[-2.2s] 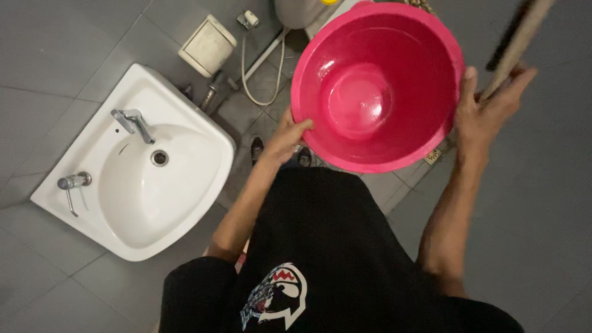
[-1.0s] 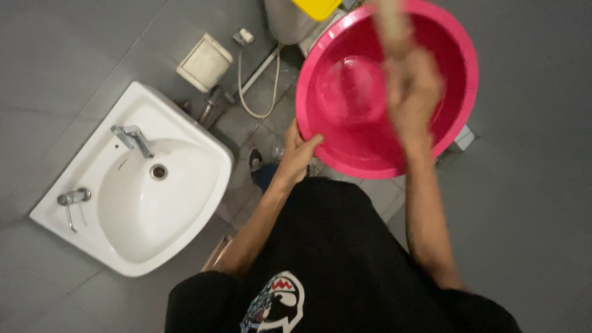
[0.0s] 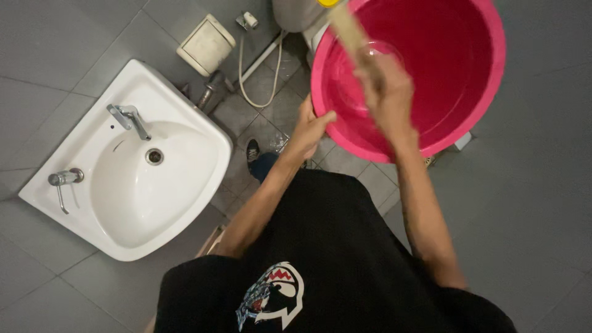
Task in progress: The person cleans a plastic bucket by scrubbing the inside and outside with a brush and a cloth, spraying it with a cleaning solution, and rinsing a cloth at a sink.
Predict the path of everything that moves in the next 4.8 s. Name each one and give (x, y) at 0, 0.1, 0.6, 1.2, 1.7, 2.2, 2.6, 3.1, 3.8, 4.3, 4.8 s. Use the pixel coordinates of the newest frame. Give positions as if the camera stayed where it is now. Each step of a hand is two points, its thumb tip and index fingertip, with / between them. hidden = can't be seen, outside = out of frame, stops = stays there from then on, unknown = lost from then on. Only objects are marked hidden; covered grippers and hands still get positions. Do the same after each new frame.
pink plastic bucket: (408, 67) (405, 73) (394, 78) (375, 75) (377, 76) (374, 122) (379, 101) (382, 100) (381, 95) (322, 97) (290, 81)
wooden scrub brush: (361, 54) (417, 28) (453, 31) (492, 43) (486, 69) (465, 59) (410, 70) (388, 73) (364, 80) (458, 19) outside
left hand: (337, 114)/(332, 88) (336, 118)/(333, 93) (331, 123)/(325, 99) (317, 124)/(306, 102) (318, 117)/(297, 90) (307, 128)/(309, 112) (318, 136)/(317, 112) (322, 137)/(322, 120) (317, 137)/(319, 123) (273, 128)/(269, 114) (245, 104)/(245, 87)
right hand: (361, 69)/(367, 50) (403, 43)/(408, 30) (434, 39)/(452, 16) (476, 46)/(510, 29) (441, 84)/(465, 67) (424, 78)/(458, 53) (401, 86)/(408, 62) (380, 95)/(384, 71) (374, 89)/(375, 64) (419, 14)/(430, 30) outside

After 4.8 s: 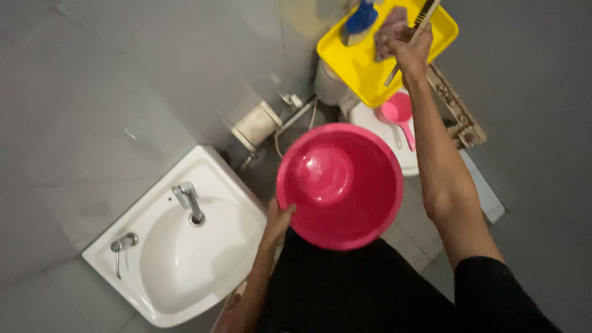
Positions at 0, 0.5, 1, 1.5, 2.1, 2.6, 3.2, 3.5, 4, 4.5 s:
pink plastic bucket: (339, 186) (327, 170) (323, 163) (336, 174) (367, 188) (379, 198) (379, 199) (379, 201) (382, 205) (369, 192)
wooden scrub brush: (414, 33) (393, 0) (399, 2) (460, 17) (500, 197) (449, 229) (455, 229) (457, 236) (462, 229) (503, 224)
blue spray bottle: (361, 20) (361, 20) (364, 30) (400, 29) (409, 228) (379, 261) (379, 258) (381, 262) (379, 259) (401, 256)
left hand: (295, 205)/(296, 188) (285, 188)/(285, 176) (283, 181)/(283, 165) (292, 194)/(292, 178) (316, 214)/(318, 200) (323, 222)/(322, 203) (324, 223)/(323, 203) (324, 223)/(323, 203) (326, 225)/(326, 206) (316, 216)/(314, 200)
right hand: (388, 39)/(409, 25) (369, 8)/outside (372, 11)/outside (430, 22)/outside (449, 204)/(454, 193) (404, 229)/(406, 224) (409, 229)/(416, 223) (410, 233)/(414, 227) (411, 231)/(416, 227) (451, 223)/(474, 218)

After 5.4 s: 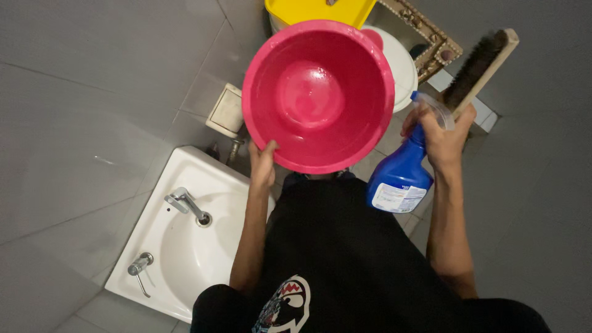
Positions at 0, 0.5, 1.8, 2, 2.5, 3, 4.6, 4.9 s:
pink plastic bucket: (318, 96) (315, 77) (322, 76) (330, 86) (337, 92) (336, 88) (301, 121) (296, 116)
wooden scrub brush: (467, 85) (456, 112) (454, 116) (448, 113) (436, 105) (441, 118) hidden hidden
blue spray bottle: (405, 170) (421, 197) (418, 202) (409, 206) (392, 190) (414, 211) hidden outside
left hand: (274, 143)/(265, 131) (278, 128)/(274, 119) (288, 129)/(281, 116) (291, 133)/(283, 117) (296, 138)/(291, 124) (296, 137)/(285, 119) (269, 158)/(259, 145) (266, 154)/(257, 142)
right hand: (420, 104)/(427, 101) (415, 130)/(419, 132) (414, 132)/(416, 131) (401, 136)/(403, 134) (396, 121)/(401, 119) (408, 140)/(411, 136) unknown

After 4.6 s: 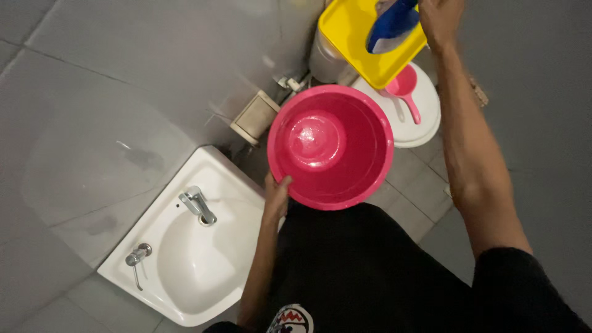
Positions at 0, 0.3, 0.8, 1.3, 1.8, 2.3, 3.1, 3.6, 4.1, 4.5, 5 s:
pink plastic bucket: (330, 147) (326, 141) (326, 132) (329, 131) (331, 133) (371, 147) (387, 151) (393, 152) (391, 153) (395, 150) (399, 155)
wooden scrub brush: hidden hidden (384, 18) (387, 19) (441, 21) (400, 125) (372, 139) (373, 139) (400, 128) (374, 141) (424, 128)
blue spray bottle: hidden outside (345, 3) (353, 30) (353, 30) (353, 30) (353, 30) (353, 30) hidden hidden hidden
left hand: (290, 176)/(282, 161) (287, 171)/(280, 157) (287, 165)/(284, 154) (288, 164)/(282, 154) (289, 165)/(284, 151) (319, 178)/(316, 162) (334, 184)/(331, 168) (337, 184)/(334, 172) stops

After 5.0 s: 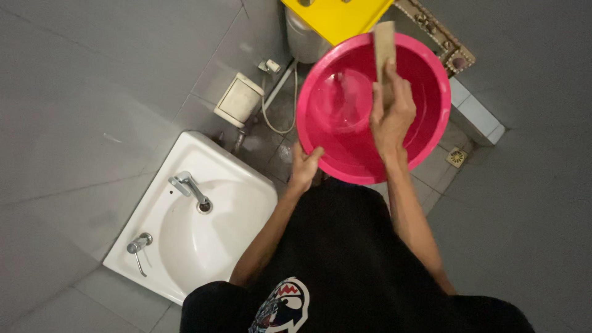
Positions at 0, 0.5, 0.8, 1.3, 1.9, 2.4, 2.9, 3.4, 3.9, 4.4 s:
pink plastic bucket: (373, 108) (374, 104) (373, 106) (380, 106) (374, 103) (378, 101) (372, 102) (369, 102) (374, 136) (379, 120)
wooden scrub brush: (386, 70) (371, 79) (348, 96) (349, 94) (397, 63) (346, 100) (394, 69) (462, 82) (433, 73) (387, 88)
left hand: (320, 150)/(314, 136) (324, 148)/(320, 136) (323, 148)/(322, 139) (326, 149)/(323, 135) (327, 150)/(326, 138) (329, 147)/(327, 135) (326, 149)/(320, 136) (325, 149)/(314, 133) (316, 148)/(312, 131) (334, 157)/(330, 141)
right hand: (367, 93)/(371, 73) (362, 100)/(370, 78) (347, 108)/(346, 89) (346, 115)/(340, 92) (373, 88)/(379, 75) (353, 110)/(354, 88) (389, 82)/(399, 60) (427, 94)/(454, 80) (413, 95)/(424, 68) (385, 100)/(386, 73)

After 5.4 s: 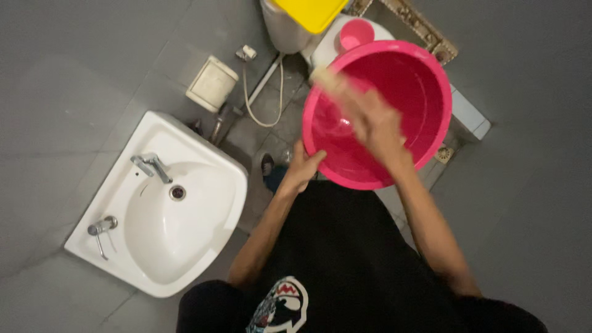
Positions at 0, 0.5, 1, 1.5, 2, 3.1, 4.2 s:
pink plastic bucket: (377, 115) (380, 116) (368, 109) (369, 108) (360, 101) (363, 89) (370, 116)
wooden scrub brush: (349, 102) (363, 73) (345, 99) (382, 72) (363, 82) (459, 89) (370, 83)
left hand: (325, 150)/(319, 136) (326, 151)/(320, 133) (318, 149)/(313, 136) (318, 150)/(311, 138) (313, 147)/(308, 130) (318, 139)/(305, 119) (316, 147)/(316, 134)
right hand: (352, 116)/(343, 92) (351, 94)/(348, 68) (355, 103)/(355, 84) (363, 90)/(371, 68) (366, 91)/(375, 69) (422, 97)/(449, 80) (363, 91)/(373, 60)

